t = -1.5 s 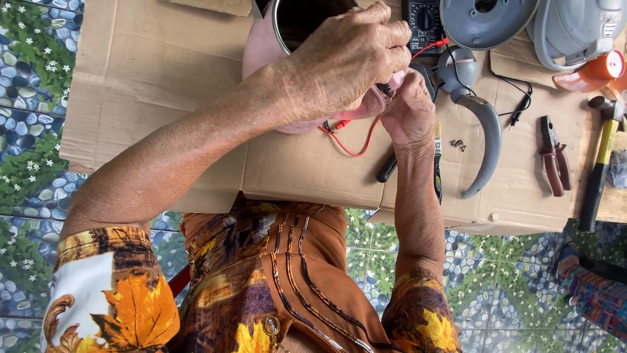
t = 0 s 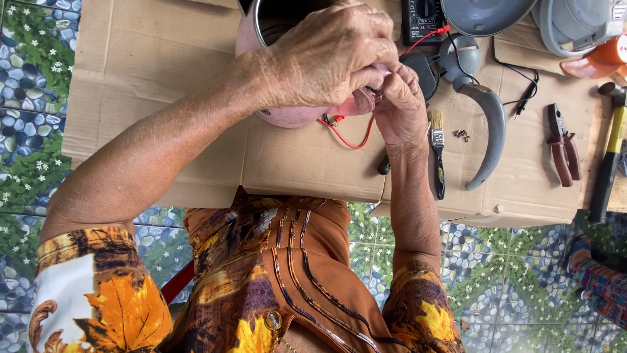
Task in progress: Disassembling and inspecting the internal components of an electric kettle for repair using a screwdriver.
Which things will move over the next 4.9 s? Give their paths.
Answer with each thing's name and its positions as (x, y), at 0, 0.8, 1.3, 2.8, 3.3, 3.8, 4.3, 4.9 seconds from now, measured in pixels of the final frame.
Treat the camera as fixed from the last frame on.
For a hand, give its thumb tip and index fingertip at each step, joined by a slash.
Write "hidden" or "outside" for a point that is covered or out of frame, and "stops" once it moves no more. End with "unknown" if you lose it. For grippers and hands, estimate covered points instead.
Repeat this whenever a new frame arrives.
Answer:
pink electric kettle: (299, 51) (296, 50) (299, 52) (285, 47) (284, 51) (282, 57) (280, 51) (281, 43)
left hand: (387, 76)/(377, 81) (383, 70)/(371, 66) (385, 73)/(372, 73) (346, 70)/(370, 36) (353, 78)/(363, 47) (358, 106)/(367, 52) (359, 104)/(394, 38) (360, 98)/(392, 40)
right hand: (392, 79)/(366, 66) (391, 80)/(366, 60) (393, 85)/(369, 64) (374, 44)/(375, 37) (367, 47)/(353, 47) (369, 69)/(357, 69) (375, 68)/(382, 71) (365, 72)/(373, 77)

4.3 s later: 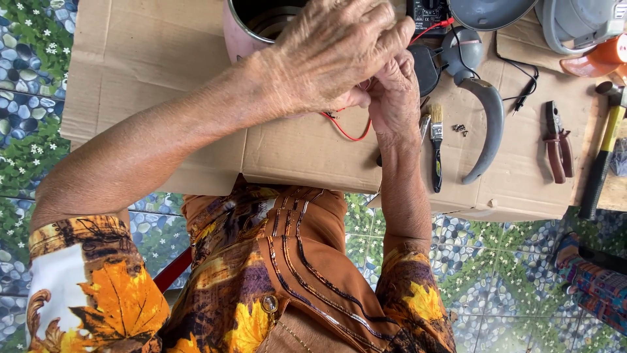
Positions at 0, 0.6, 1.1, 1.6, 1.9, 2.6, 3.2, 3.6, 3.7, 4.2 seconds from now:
pink electric kettle: (284, 37) (285, 29) (288, 26) (295, 26) (297, 22) (307, 30) (304, 28) (299, 20) (296, 15) (306, 26)
pink and black kettle switch piece: hidden hidden hidden hidden hidden (396, 53) (390, 55) (394, 44) (437, 39) (456, 34)
left hand: (362, 94)/(400, 27) (363, 87)/(398, 29) (367, 94)/(403, 30) (374, 90)/(411, 30) (358, 75)/outside (385, 52)/(401, 15) (388, 72)/(405, 5) (374, 33)/outside (357, 28)/outside (354, 62)/(352, 30)
right hand: (379, 58)/(385, 61) (368, 62)/(377, 67) (373, 64)/(383, 66) (381, 66)/(388, 61) (388, 52)/(380, 58) (406, 54)/(387, 60) (416, 52)/(396, 32) (401, 51)/(410, 37) (443, 43)/(443, 32) (472, 38)/(457, 20)

